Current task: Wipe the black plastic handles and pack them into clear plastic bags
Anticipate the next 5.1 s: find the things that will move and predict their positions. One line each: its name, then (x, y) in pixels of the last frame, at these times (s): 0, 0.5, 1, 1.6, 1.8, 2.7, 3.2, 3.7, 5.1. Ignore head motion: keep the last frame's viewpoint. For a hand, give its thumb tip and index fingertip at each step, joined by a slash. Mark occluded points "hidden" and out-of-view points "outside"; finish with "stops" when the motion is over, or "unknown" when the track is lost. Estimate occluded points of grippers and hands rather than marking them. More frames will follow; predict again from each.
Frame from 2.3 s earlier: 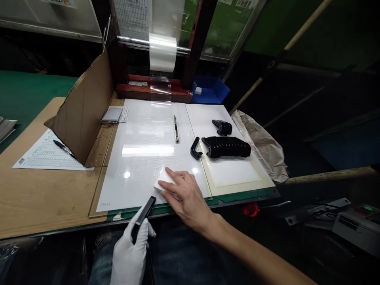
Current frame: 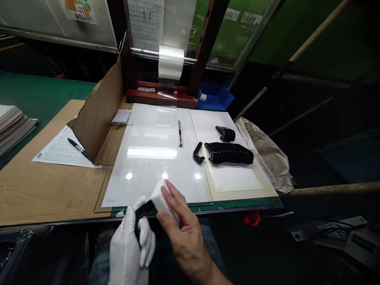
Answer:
black plastic handle: (144, 211) (146, 223) (145, 226) (146, 222) (150, 221) (145, 205) (125, 229) (111, 231) outside
white wiping sponge: (163, 199) (159, 201) (159, 208) (168, 199) (177, 211) (140, 233) (151, 213) (134, 163) (122, 153)
left hand: (143, 205)/(149, 200) (153, 212)/(156, 225) (156, 217)/(156, 226) (155, 229)/(152, 213) (152, 226)/(156, 211) (143, 217)/(144, 217) (143, 221)/(142, 209) (130, 224)/(125, 205) outside
right hand: (160, 211)/(160, 188) (163, 208)/(151, 199) (165, 211)/(153, 199) (169, 205)/(160, 189) (180, 191)/(165, 188) (145, 233)/(129, 230) (143, 223)/(130, 215) (122, 174)/(122, 161) unknown

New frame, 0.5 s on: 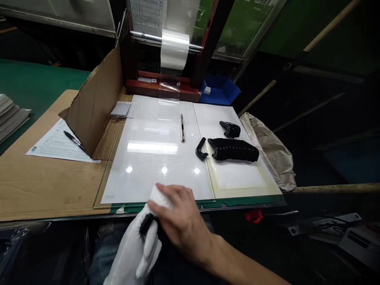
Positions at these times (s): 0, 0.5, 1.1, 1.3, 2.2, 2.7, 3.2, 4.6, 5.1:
black plastic handle: (147, 223) (145, 227) (146, 222) (149, 222) (149, 203) (130, 227) (119, 228) outside (241, 202)
white wiping sponge: (160, 199) (159, 205) (169, 197) (178, 209) (141, 231) (153, 210) (135, 159) (119, 148) (119, 148)
left hand: (154, 211)/(157, 224) (158, 216)/(157, 224) (156, 228)/(153, 211) (153, 227)/(157, 209) (143, 217)/(144, 215) (143, 220)/(143, 208) (130, 224)/(124, 204) outside unknown
right hand: (165, 206)/(152, 197) (166, 210)/(154, 198) (171, 205)/(162, 188) (185, 191)/(167, 187) (146, 234)/(129, 231) (143, 224)/(129, 215) (120, 172)/(121, 157) unknown

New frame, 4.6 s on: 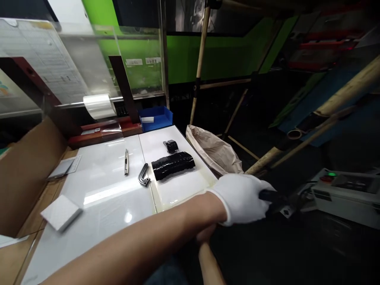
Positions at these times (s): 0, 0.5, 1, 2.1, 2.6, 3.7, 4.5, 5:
black plastic handle: (270, 196) (156, 220) (63, 239) (103, 202) stops
black plastic handle: (143, 176) (143, 176) (143, 176) (143, 176) (143, 176) (134, 180) outside outside
white wiping sponge: (61, 213) (61, 213) (61, 213) (61, 213) (61, 213) (61, 213) (61, 213) (65, 238)
clear plastic bag strip: (111, 131) (111, 131) (111, 131) (97, 177) (96, 172) (108, 166) stops

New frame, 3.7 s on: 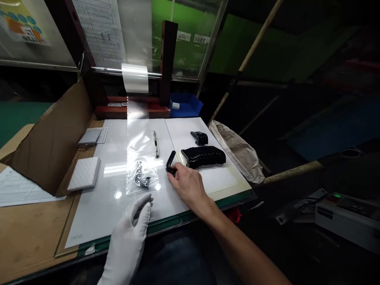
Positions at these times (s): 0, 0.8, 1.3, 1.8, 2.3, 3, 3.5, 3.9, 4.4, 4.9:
black plastic handle: (170, 163) (105, 248) (112, 252) (119, 255) (125, 259) (130, 248) (131, 231) (132, 237) (133, 245) (143, 261)
white wiping sponge: (84, 173) (84, 173) (101, 205) (137, 222) (139, 225) (145, 212) (150, 202) (136, 227) (146, 215) (145, 244)
left hand: (151, 201)/(150, 193) (84, 256)/(97, 249) unknown
right hand: (167, 176)/(169, 173) (113, 222)/(116, 231) (92, 209)/(96, 200) (129, 240)/(124, 224) (130, 250)/(124, 239) (136, 234)/(131, 227) (139, 226)/(133, 212) (139, 237)/(126, 232) (149, 225)/(137, 214) (147, 237)/(136, 231)

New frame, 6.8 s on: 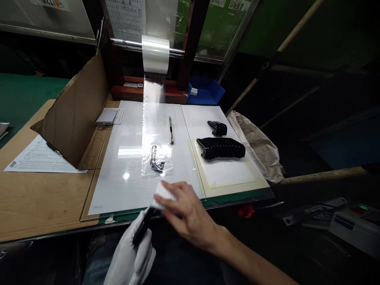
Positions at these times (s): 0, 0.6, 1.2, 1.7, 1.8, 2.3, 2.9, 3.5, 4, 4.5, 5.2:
black plastic handle: (144, 225) (137, 229) (130, 233) (129, 236) (122, 247) (95, 254) (153, 202) (360, 182) (314, 181) (274, 180) (175, 201)
white wiping sponge: (163, 196) (139, 248) (151, 205) (145, 195) (146, 208) (120, 157) (118, 152) stops
left hand: (154, 225)/(151, 211) (158, 229)/(153, 233) (137, 220)/(144, 215) (139, 229)/(138, 214) (138, 230)/(136, 214) (113, 237)/(105, 218) (174, 184)/(169, 185) outside unknown
right hand: (161, 214)/(149, 202) (147, 267)/(134, 243) (147, 235)/(132, 231) (137, 225)/(125, 211) (137, 224)/(124, 209) (102, 170)/(107, 155) (239, 242)/(234, 233) (241, 194)/(241, 192) unknown

